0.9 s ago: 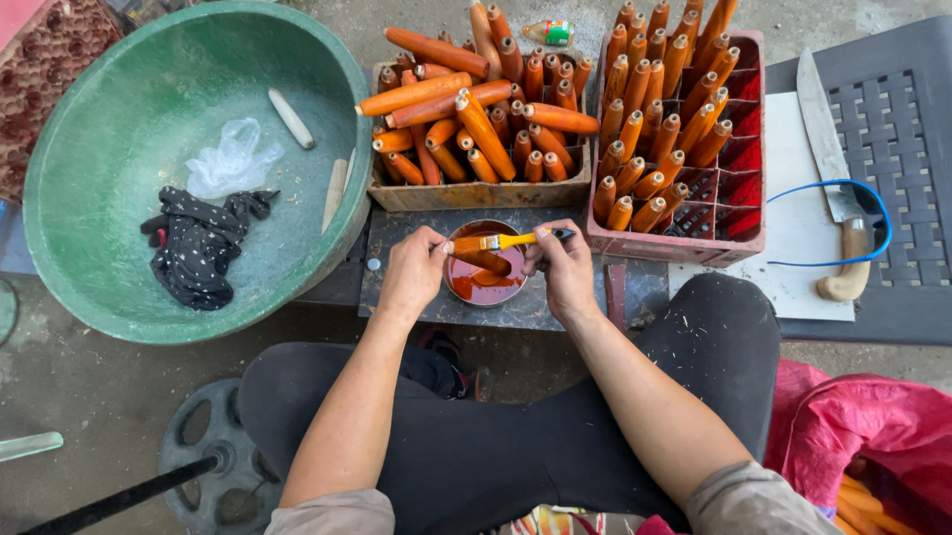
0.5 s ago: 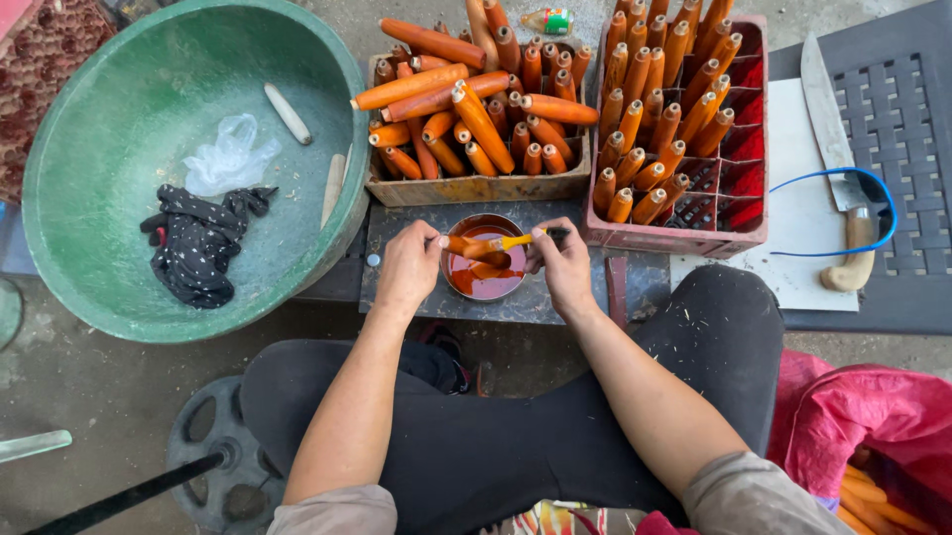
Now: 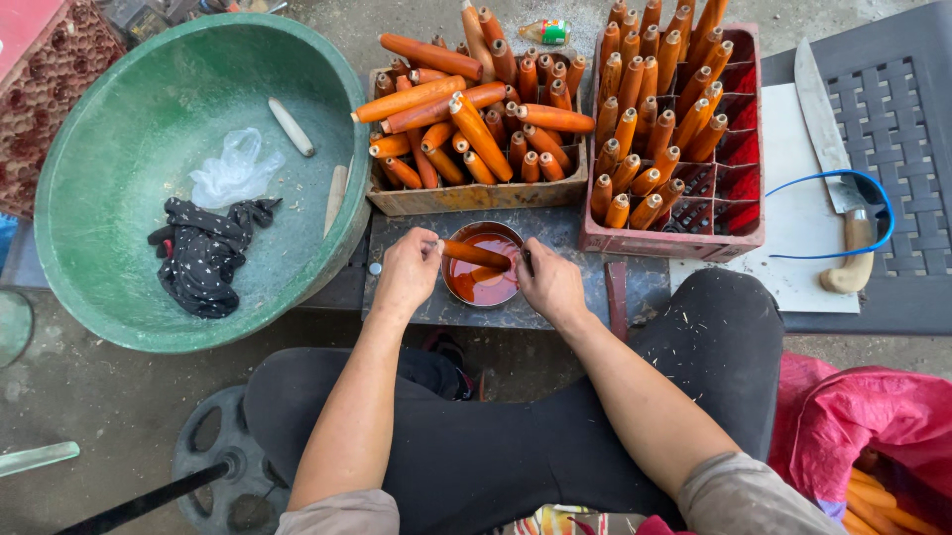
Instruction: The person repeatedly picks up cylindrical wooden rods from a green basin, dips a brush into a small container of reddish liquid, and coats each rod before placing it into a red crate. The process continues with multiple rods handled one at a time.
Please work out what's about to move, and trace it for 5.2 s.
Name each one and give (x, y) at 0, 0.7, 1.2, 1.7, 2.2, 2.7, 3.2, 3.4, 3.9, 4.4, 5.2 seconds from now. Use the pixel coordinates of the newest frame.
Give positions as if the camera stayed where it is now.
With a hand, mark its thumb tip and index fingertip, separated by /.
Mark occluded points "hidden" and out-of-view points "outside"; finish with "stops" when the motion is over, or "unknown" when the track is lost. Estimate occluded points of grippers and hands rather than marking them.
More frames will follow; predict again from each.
yellow-handled paintbrush: (525, 259) (510, 240) (514, 242) (513, 237) (515, 233) (517, 233) (527, 251) (516, 255) stops
orange-stained wooden rod: (476, 254) (478, 252) (480, 253) (480, 247) (481, 244) (479, 245) (481, 248) (474, 248) (635, 149) (712, 158) hidden
left hand: (439, 244)/(432, 238) (443, 245)/(436, 243) (444, 250)/(442, 240) (447, 242)/(434, 247) (448, 240)/(433, 248) (447, 240)/(432, 249) (446, 239)/(431, 248) (447, 229)/(430, 232) (590, 126)/(574, 120) (707, 128)/(698, 118) (390, 162)/(382, 165)
right hand: (518, 255)/(529, 254) (539, 230)/(539, 231) (542, 229)/(541, 231) (538, 232)/(537, 232) (540, 228)/(539, 229) (543, 228)/(542, 228) (531, 247)/(538, 244) (532, 250)/(535, 251) (532, 252)/(532, 256) (533, 253)/(533, 244) (543, 253)/(537, 254)

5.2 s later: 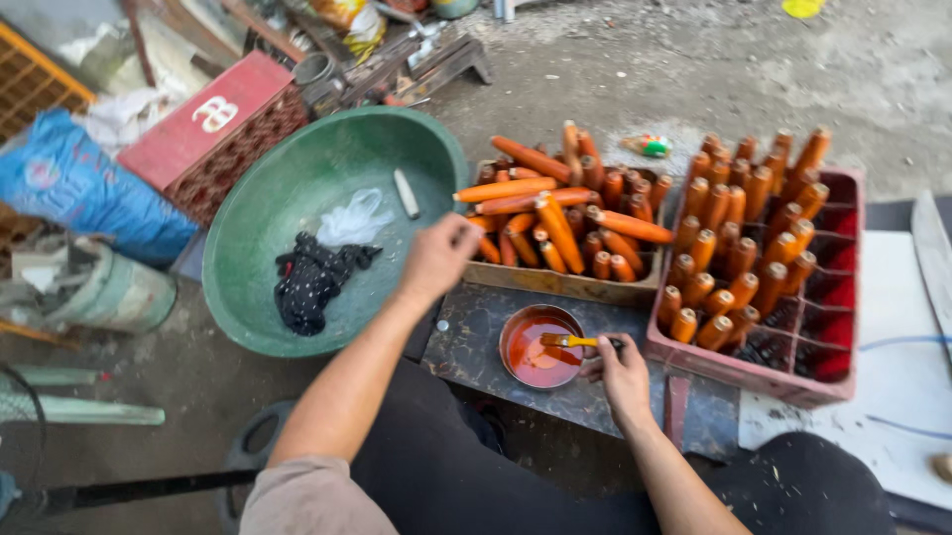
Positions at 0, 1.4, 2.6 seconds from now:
pale bare wooden rod: hidden (493, 338) (525, 320)
left hand: (478, 231)/(471, 232) (510, 347)/(519, 316) (504, 310)/(508, 306)

